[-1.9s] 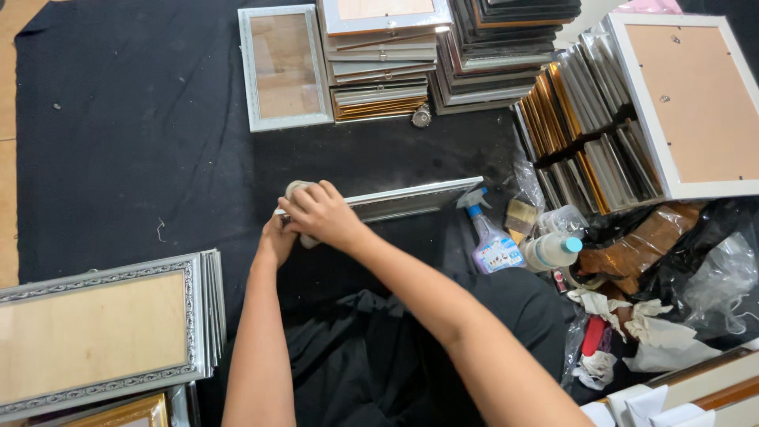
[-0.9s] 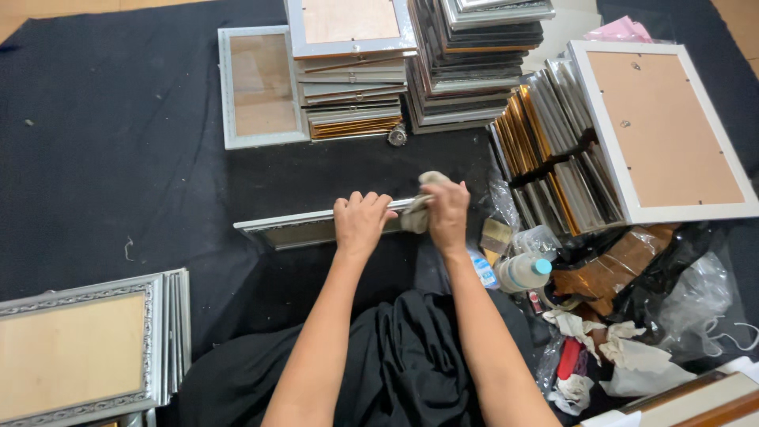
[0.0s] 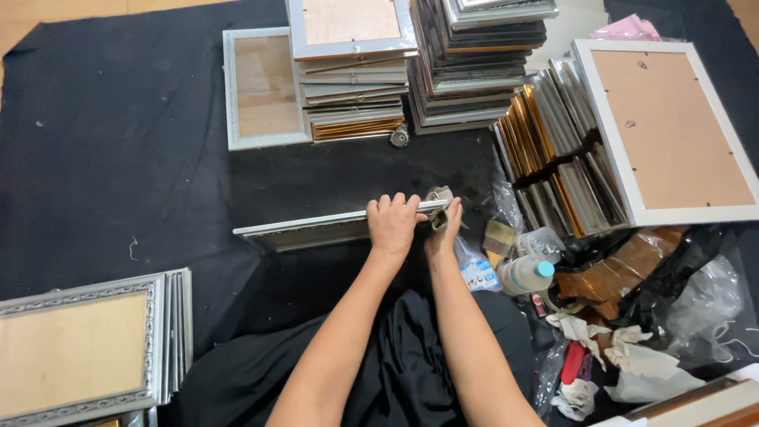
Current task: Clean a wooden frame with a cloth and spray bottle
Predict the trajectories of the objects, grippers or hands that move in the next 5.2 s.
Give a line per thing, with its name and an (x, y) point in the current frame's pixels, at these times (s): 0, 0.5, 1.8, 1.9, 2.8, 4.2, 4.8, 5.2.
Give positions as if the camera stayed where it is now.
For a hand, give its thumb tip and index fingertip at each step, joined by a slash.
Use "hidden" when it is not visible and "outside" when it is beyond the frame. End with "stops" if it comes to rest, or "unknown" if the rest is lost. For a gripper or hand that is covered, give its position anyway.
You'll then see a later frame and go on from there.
silver picture frame with wooden backing: (344, 225) (337, 218) (352, 213) (351, 213) (341, 225) (345, 224) (327, 221) (362, 221)
grey-beige cleaning cloth: (439, 204) (440, 185) (252, 174) (253, 178) (387, 179) (316, 183) (366, 178) (266, 197)
left hand: (426, 220)/(411, 206) (412, 185)/(400, 183) (258, 196)/(296, 193) (257, 200)/(294, 199) (255, 194)/(291, 208) (254, 205)/(289, 220) (233, 214)/(262, 212) (245, 235)/(252, 230)
right hand: (459, 194)/(451, 193) (449, 189)/(453, 168) (235, 207)/(241, 191) (240, 214)/(243, 198) (363, 198)/(368, 189) (311, 212)/(312, 209) (356, 170)/(371, 154) (254, 223)/(253, 207)

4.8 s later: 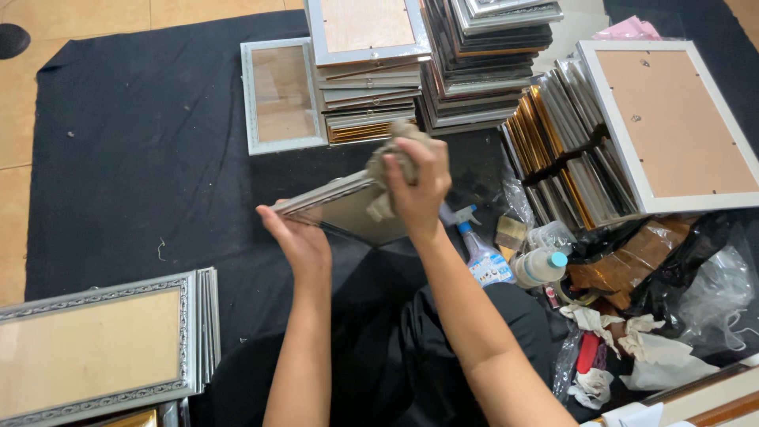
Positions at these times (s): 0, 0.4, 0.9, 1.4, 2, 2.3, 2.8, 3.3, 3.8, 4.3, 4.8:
silver picture frame with wooden backing: (353, 206) (382, 209) (356, 221) (346, 228) (352, 228) (360, 227) (350, 230) (354, 227) (357, 226) (358, 227) (359, 216)
grey-beige cleaning cloth: (391, 164) (297, 185) (298, 209) (256, 221) (333, 203) (308, 209) (350, 202) (360, 206) (426, 188) (456, 192) (442, 203)
left hand: (265, 202)/(289, 201) (269, 226)/(275, 222) (231, 230)/(260, 229) (257, 233)/(264, 244) (267, 224)/(274, 237) (268, 225)/(274, 230) (268, 225)/(276, 230) (268, 225)/(276, 225) (265, 223)/(275, 229) (266, 224)/(272, 226) (400, 198)/(385, 202)
right hand: (382, 156)/(396, 141) (287, 209)/(285, 194) (296, 230)/(291, 216) (259, 247)/(256, 227) (332, 230)/(330, 216) (313, 231)/(306, 218) (349, 222)/(347, 215) (366, 223)/(359, 217) (412, 198)/(413, 186) (447, 198)/(467, 184) (449, 201)/(465, 191)

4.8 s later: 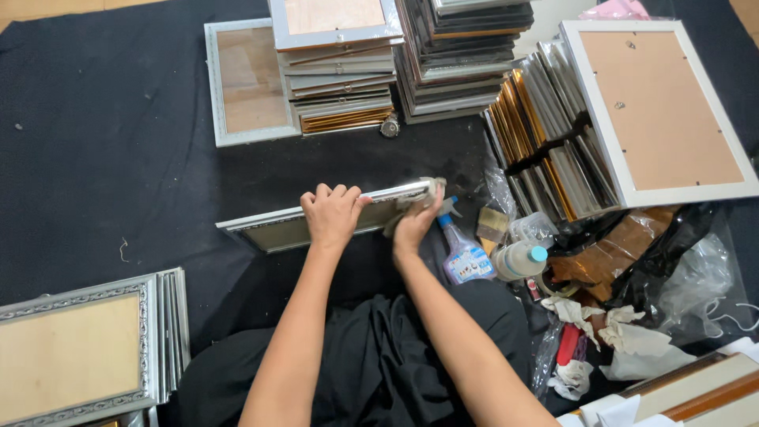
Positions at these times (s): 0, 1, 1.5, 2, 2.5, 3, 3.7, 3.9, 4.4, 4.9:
silver picture frame with wooden backing: (330, 218) (325, 223) (331, 233) (312, 234) (321, 217) stops
grey-beige cleaning cloth: (417, 202) (424, 186) (380, 209) (383, 210) (376, 214) (375, 231) (420, 211) (395, 226) (370, 258) (370, 258)
spray bottle with blue nozzle: (465, 251) (465, 251) (465, 251) (465, 251) (465, 251) (465, 251) (465, 251) (465, 251) (468, 251) (397, 248)
left hand: (369, 200)/(354, 204) (366, 205)/(352, 210) (341, 226)/(331, 203) (237, 241)/(238, 241) (252, 243)/(243, 229) (254, 242)/(249, 239) (256, 249)/(255, 250) (259, 251)/(255, 253) (275, 259)/(247, 253) (291, 282)/(248, 252)
right hand: (425, 200)/(441, 189) (422, 174)/(414, 178) (377, 233)/(378, 205) (383, 228)/(380, 217) (370, 225)/(366, 222) (384, 248)/(369, 232) (410, 204)/(427, 196) (391, 225)/(402, 208) (413, 213)/(429, 205) (374, 219)/(380, 211)

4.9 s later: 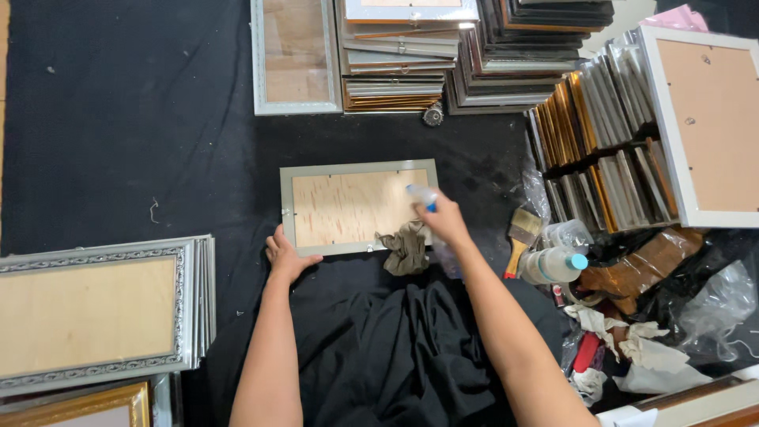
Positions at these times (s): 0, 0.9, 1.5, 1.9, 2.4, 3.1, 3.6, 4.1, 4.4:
grey-beige cleaning cloth: (404, 248) (404, 248) (388, 215) (335, 216) (306, 227) (317, 230) (420, 221) (316, 229) (437, 211)
spray bottle with blue nozzle: (440, 240) (495, 246) (480, 246) stops
left hand: (323, 262)/(282, 226) (322, 259)/(274, 218) (320, 258)/(278, 212) (318, 259)/(277, 213) (311, 261)/(280, 213) (301, 262)/(280, 212) (301, 260)/(281, 212) (304, 261)/(283, 211) (309, 264)/(279, 212)
right hand: (419, 207)/(425, 201) (450, 215)/(468, 198) (397, 225)/(387, 206) (338, 235)/(328, 224) (306, 250)/(298, 240) (316, 253)/(306, 241) (422, 239)/(409, 231) (323, 253)/(312, 245) (434, 232)/(424, 225)

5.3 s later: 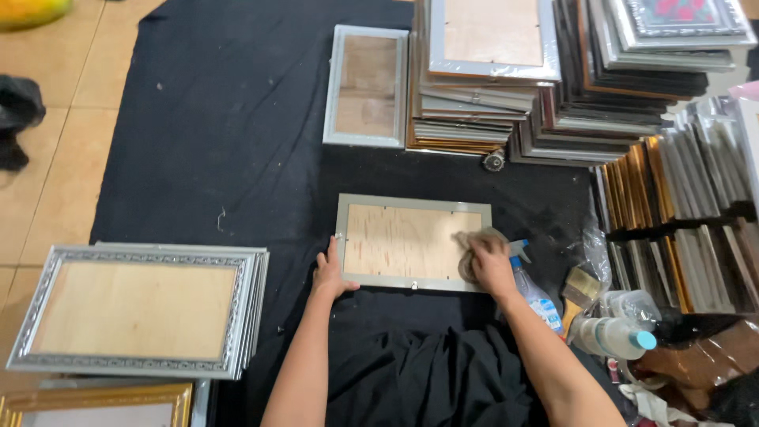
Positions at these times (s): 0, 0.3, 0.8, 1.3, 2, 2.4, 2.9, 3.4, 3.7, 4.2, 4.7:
grey-beige cleaning cloth: (478, 247) (367, 257) (477, 239) (385, 220) (362, 203) (434, 202) (397, 194) (345, 217) (344, 196) (460, 204) (410, 197)
right hand: (466, 260)/(459, 240) (368, 275)/(358, 262) (468, 242)/(474, 229) (379, 236)/(376, 228) (362, 221)/(353, 205) (421, 209)/(423, 194) (389, 208)/(386, 192) (337, 239)/(333, 220) (341, 215)/(335, 196) (455, 213)/(451, 199) (404, 210)/(410, 195)

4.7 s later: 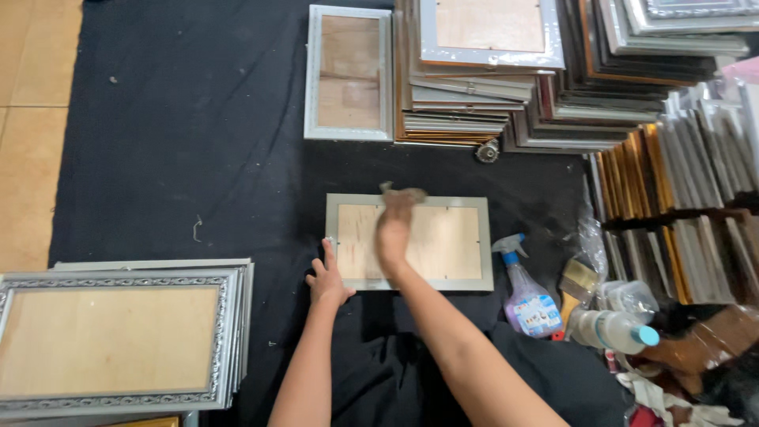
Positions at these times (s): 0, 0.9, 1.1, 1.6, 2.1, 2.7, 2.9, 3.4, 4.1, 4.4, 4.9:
grey-beige cleaning cloth: (402, 196) (442, 210) (370, 202) (449, 222) (346, 235) (341, 230) (335, 249) (340, 259) (349, 262) (402, 266) (472, 233)
left hand: (354, 290)/(323, 241) (354, 293)/(322, 240) (354, 293)/(323, 239) (352, 292)/(321, 240) (344, 291)/(323, 242) (352, 292)/(325, 257) (343, 291)/(323, 259) (339, 295)/(314, 243) (346, 292)/(321, 241) (349, 292)/(329, 239) (366, 284)/(328, 237)
right hand: (396, 209)/(403, 194) (431, 221)/(427, 210) (358, 223)/(355, 205) (444, 241)/(440, 228) (341, 261)/(334, 241) (337, 255)/(327, 240) (335, 276)/(320, 264) (352, 288)/(332, 277) (362, 288)/(346, 280) (412, 290)/(396, 281) (464, 253)/(461, 233)

